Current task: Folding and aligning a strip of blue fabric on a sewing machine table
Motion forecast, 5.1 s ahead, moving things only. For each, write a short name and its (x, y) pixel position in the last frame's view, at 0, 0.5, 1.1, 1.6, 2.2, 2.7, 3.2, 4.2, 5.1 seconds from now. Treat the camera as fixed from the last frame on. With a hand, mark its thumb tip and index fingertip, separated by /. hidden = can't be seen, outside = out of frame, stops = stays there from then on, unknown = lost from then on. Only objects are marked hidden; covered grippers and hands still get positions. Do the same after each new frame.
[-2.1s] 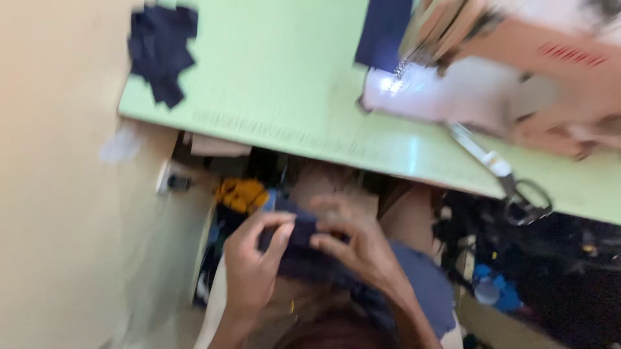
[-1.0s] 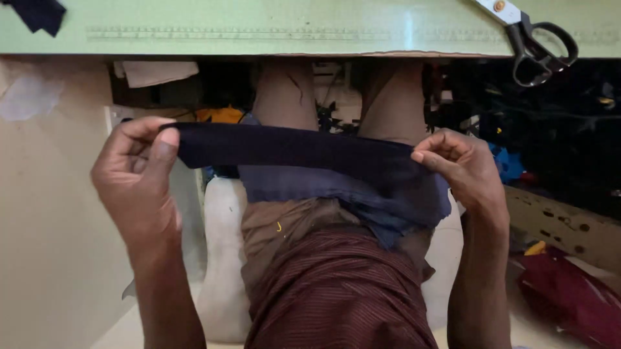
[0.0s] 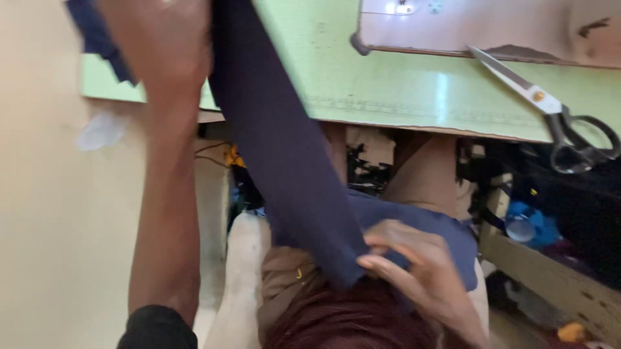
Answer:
navy blue fabric strip: (277, 145) (354, 136) (354, 128) (353, 127) (362, 89) (361, 96) (371, 60) outside hidden
left hand: outside/(227, 4) (390, 18)/(397, 2) (394, 43)/(400, 5) (394, 44)/(400, 3) (336, 140)/(330, 125) (343, 162)/(336, 160) (369, 118)/(374, 92) (382, 58)/(391, 44) (251, 166)/(261, 157)
right hand: (361, 263)/(359, 249) (350, 213)/(362, 228) (355, 206)/(367, 216) (350, 205)/(364, 221) (359, 151)/(361, 159) (361, 179)/(363, 177) (364, 172)/(378, 167) (412, 49)/(402, 37) (327, 197)/(323, 191)

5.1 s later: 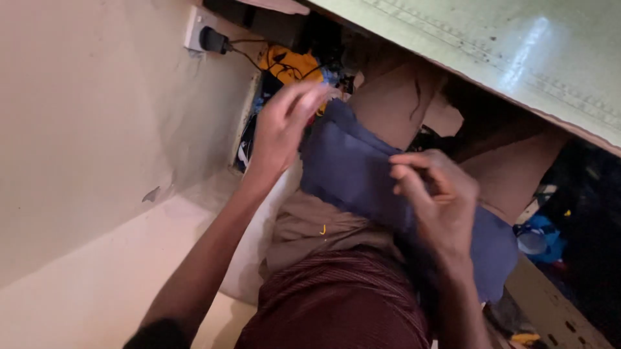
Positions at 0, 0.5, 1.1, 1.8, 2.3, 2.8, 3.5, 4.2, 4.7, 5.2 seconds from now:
navy blue fabric strip: (374, 179) (403, 197) (412, 210) (360, 194) (381, 197) (409, 209) (412, 231) (355, 192) (365, 186) (366, 174)
left hand: (314, 93)/(326, 81) (313, 152)/(303, 129) (312, 143)/(324, 129) (283, 133)/(286, 127) (311, 155)/(308, 154) (310, 171)/(312, 162) (303, 158)/(311, 141) (259, 146)/(273, 142) (261, 149)/(267, 143) (249, 130)/(254, 121)
right hand: (395, 166)/(393, 156) (326, 139)/(329, 131) (332, 145)/(330, 136) (336, 173)/(340, 174) (316, 252)/(311, 248) (304, 172)/(301, 164) (312, 160)/(322, 149) (411, 221)/(421, 206) (446, 207)/(461, 181) (450, 205)/(461, 198)

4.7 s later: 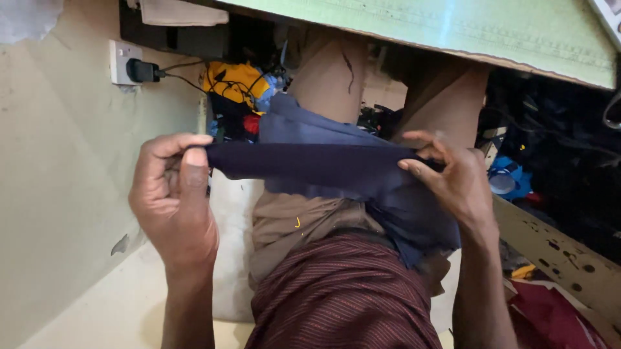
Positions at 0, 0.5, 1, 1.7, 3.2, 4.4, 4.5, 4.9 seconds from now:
navy blue fabric strip: (315, 163) (311, 151) (382, 58) (384, 57) outside outside outside hidden
left hand: (195, 148)/(201, 142) (178, 133)/(181, 124) outside outside (352, 68)/(338, 54) outside outside outside
right hand: (400, 165)/(406, 137) (401, 161)/(409, 152) (363, 163)/(374, 181) (364, 140)/(378, 156) (371, 115)/(375, 118) outside outside outside

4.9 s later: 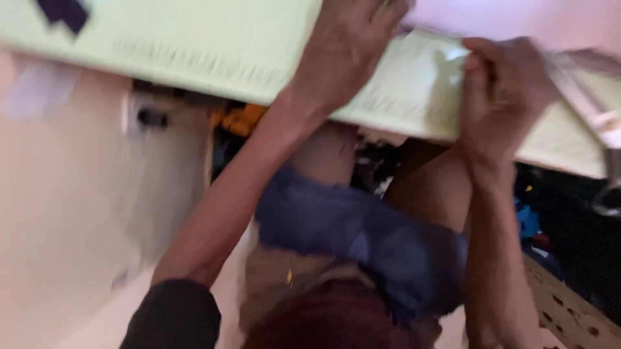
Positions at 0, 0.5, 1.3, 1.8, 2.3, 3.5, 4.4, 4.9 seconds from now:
navy blue fabric strip: hidden (380, 243) (317, 259) (305, 250) (312, 270) (355, 317) (316, 270) (303, 261)
left hand: (402, 28)/(409, 3) (258, 211)/(252, 199) (249, 235)/(254, 206) (245, 231)/(249, 211) (240, 232)/(245, 219) (235, 260)/(234, 245) (181, 290)/(172, 273) (174, 283)/(162, 267)
right hand: (477, 52)/(467, 46) (273, 208)/(274, 187) (255, 222)/(250, 216) (240, 335)/(241, 322) (211, 338)/(210, 324) (259, 244)/(265, 231) (396, 253)/(392, 229) (398, 251)/(403, 240)

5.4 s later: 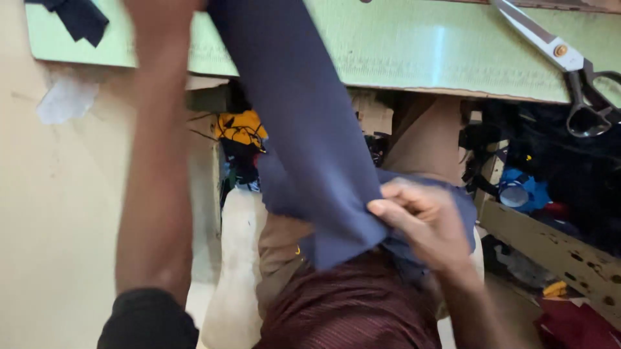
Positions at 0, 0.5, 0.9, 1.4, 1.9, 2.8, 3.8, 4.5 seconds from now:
navy blue fabric strip: (301, 121) (353, 100) (352, 99) (347, 95) (356, 30) (353, 52) outside hidden
right hand: (369, 202)/(375, 211) (349, 188)/(361, 196) (347, 182)/(363, 194) (345, 177)/(363, 191) (346, 132)/(354, 142) (346, 160)/(355, 149) outside (420, 7)/(407, 1)

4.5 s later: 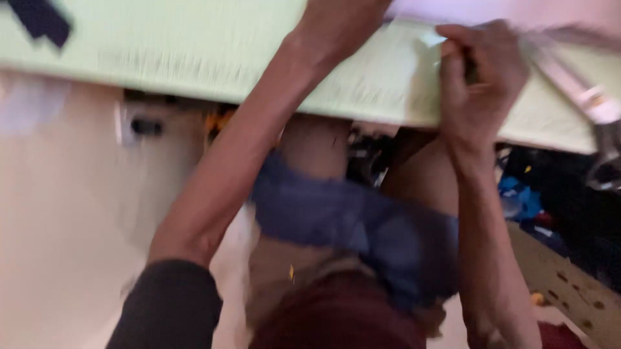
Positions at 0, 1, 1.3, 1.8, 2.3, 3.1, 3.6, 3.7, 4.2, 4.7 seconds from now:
navy blue fabric strip: hidden (368, 245) (315, 251) (323, 239) (329, 233) (352, 225) (359, 230) (357, 230) (346, 247) (315, 242)
left hand: (400, 23)/(405, 5) (238, 203)/(235, 195) (249, 218)/(254, 192) (259, 225)/(255, 209) (239, 208)/(234, 190) (253, 229)/(245, 188) (254, 215)/(247, 187) (255, 211)/(247, 185) (237, 235)/(235, 208) (257, 213)/(254, 208)
right hand: (450, 45)/(436, 35) (279, 209)/(279, 204) (275, 217)/(275, 208) (342, 237)/(341, 221) (405, 229)/(412, 216) (373, 216)/(369, 210) (390, 220)/(378, 216) (395, 225)/(384, 221) (237, 235)/(232, 212) (261, 294)/(252, 296)

